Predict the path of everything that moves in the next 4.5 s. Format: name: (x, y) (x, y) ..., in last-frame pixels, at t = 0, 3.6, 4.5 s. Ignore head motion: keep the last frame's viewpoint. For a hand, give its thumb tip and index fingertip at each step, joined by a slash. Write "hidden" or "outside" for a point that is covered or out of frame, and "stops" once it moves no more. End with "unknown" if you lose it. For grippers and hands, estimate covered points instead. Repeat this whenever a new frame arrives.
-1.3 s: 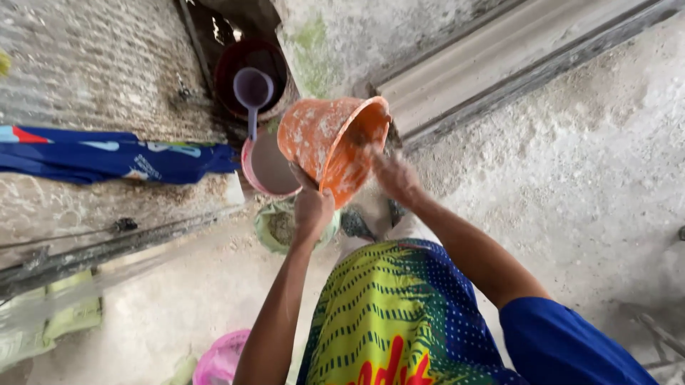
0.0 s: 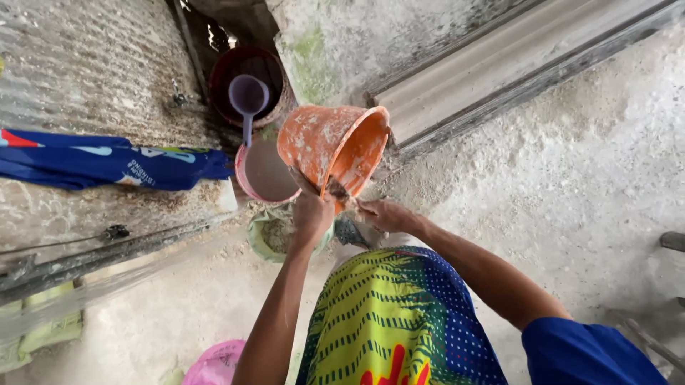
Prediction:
orange plastic bucket: (334, 152) (339, 147) (297, 148)
metal scraper with wooden handle: (349, 200) (372, 193) (363, 156)
left hand: (335, 197)/(300, 180) (340, 185)/(302, 178) (319, 195)/(325, 192)
right hand: (369, 212)/(363, 202) (386, 202)/(384, 193) (377, 186)/(377, 175)

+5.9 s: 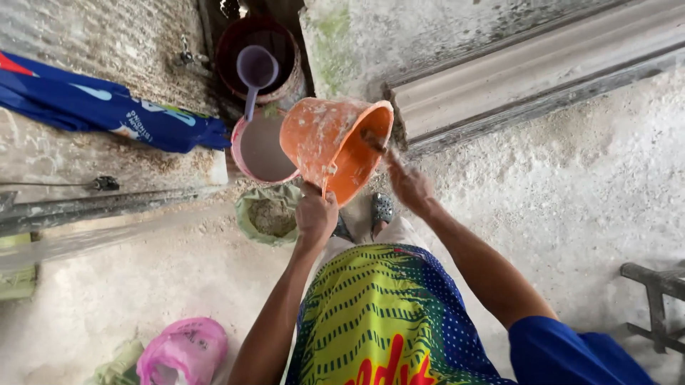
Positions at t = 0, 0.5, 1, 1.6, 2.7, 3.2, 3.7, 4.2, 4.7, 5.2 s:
orange plastic bucket: (336, 145) (340, 142) (333, 148) (301, 125) (333, 127) (329, 140) (298, 149) (300, 149) (327, 153) (331, 152)
metal scraper with wooden handle: (382, 149) (352, 196) (383, 162) (399, 151) (366, 160) (353, 187) (349, 177) (366, 157) (365, 170) (354, 185)
left hand: (329, 191)/(311, 189) (345, 199)/(338, 195) (332, 200)/(321, 189) (303, 180)/(313, 174) (337, 181)/(333, 173) (326, 190)/(323, 185) (311, 193)/(323, 186) (300, 199)/(294, 195) (319, 201)/(311, 200) (318, 198)/(306, 190)
right hand: (383, 173)/(386, 165) (368, 212)/(360, 201) (393, 194)/(380, 179) (393, 185)/(396, 174) (375, 184)/(366, 170) (366, 201)/(361, 185) (389, 193)/(368, 185) (375, 174)/(368, 156) (369, 189)/(369, 175) (361, 195)/(361, 195)

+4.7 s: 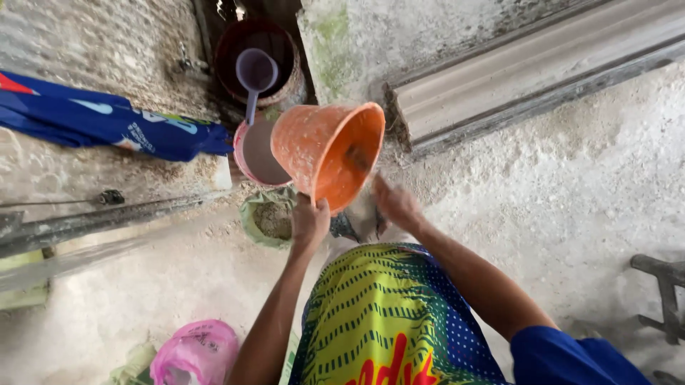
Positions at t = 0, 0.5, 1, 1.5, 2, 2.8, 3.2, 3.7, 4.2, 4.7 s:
orange plastic bucket: (329, 152) (332, 150) (335, 141) (303, 134) (298, 135) (227, 185) (235, 214) (244, 215) (277, 176) (324, 141)
metal scraper with wooden handle: (367, 168) (357, 182) (369, 168) (353, 191) (381, 127) (347, 156) (337, 178) (326, 119) (342, 143) (348, 188)
left hand: (321, 200)/(313, 199) (320, 197)/(307, 189) (332, 193)/(320, 186) (299, 185)/(306, 179) (302, 195)/(308, 189) (256, 233)/(257, 221) (266, 253)/(267, 244) (264, 259)/(263, 250) (275, 199)/(246, 167) (326, 150)/(302, 122)
right hand: (371, 186)/(371, 173) (363, 192)/(363, 193) (374, 195)/(378, 175) (381, 192)/(376, 186) (393, 162)/(391, 153) (356, 154)/(346, 153) (355, 155)/(352, 159) (329, 125)/(335, 123) (360, 152)/(351, 147) (367, 194)/(362, 186)

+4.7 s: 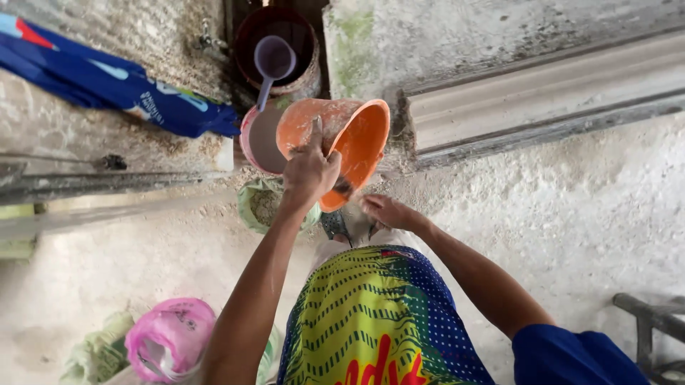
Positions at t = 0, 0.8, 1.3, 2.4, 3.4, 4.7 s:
orange plastic bucket: (336, 147) (357, 131) (366, 146) (368, 151) (356, 152) (367, 161)
metal scraper with wooden handle: (353, 195) (391, 147) (365, 183) (393, 124) (346, 153) (363, 151)
left hand: (337, 156)/(317, 125) (366, 156)/(336, 115) (348, 160)/(358, 118) (346, 151)/(355, 114) (323, 166)/(319, 127) (320, 167)/(311, 165)
right hand: (371, 203)/(367, 194) (394, 185)/(391, 168) (387, 187)/(385, 181) (411, 150)/(405, 131) (354, 172)/(355, 163) (369, 177)/(366, 166)

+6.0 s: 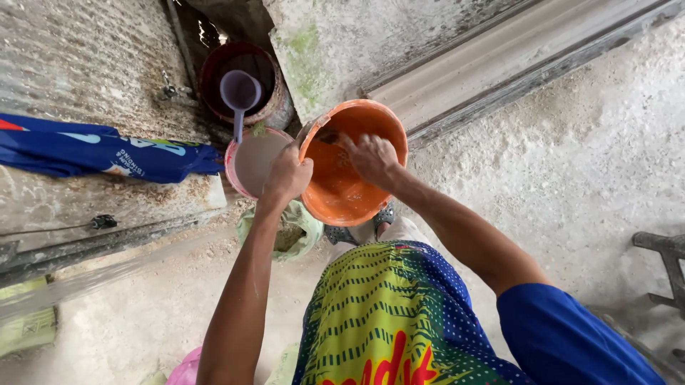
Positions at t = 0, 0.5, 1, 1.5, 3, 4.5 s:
orange plastic bucket: (351, 163) (344, 156) (341, 158) (300, 204) (223, 264) (271, 41)
metal scraper with wooden handle: (337, 140) (343, 170) (304, 126) (320, 109) (341, 182) (384, 58)
left hand: (307, 164)/(308, 136) (301, 164)/(294, 152) (300, 180)/(293, 180) (279, 249)/(256, 228) (250, 306)/(207, 309) (279, 113)/(233, 74)
right hand: (357, 157)/(346, 141) (346, 169)/(350, 171) (325, 150)/(324, 128) (330, 135)/(334, 125) (366, 183)/(358, 177) (410, 88)/(400, 69)

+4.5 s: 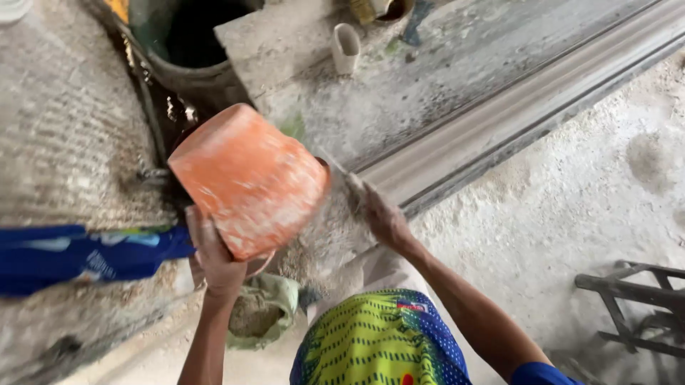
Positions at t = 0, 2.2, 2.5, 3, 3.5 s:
orange plastic bucket: (250, 182) (316, 104) (327, 125) (317, 126) (322, 124)
metal scraper with wooden handle: (353, 184) (448, 6) stops
paintbrush with red-tipped handle: (374, 9) (374, 60) (321, 164) (323, 140) (320, 128)
left hand: (258, 248)/(212, 214) (286, 111)/(275, 130) (288, 130)/(286, 131) (293, 122)/(292, 114) (290, 117)/(292, 103)
right hand: (376, 204)/(366, 184) (384, 66)/(389, 54) (318, 163)/(312, 158) (325, 127)/(326, 131) (314, 128)/(309, 123)

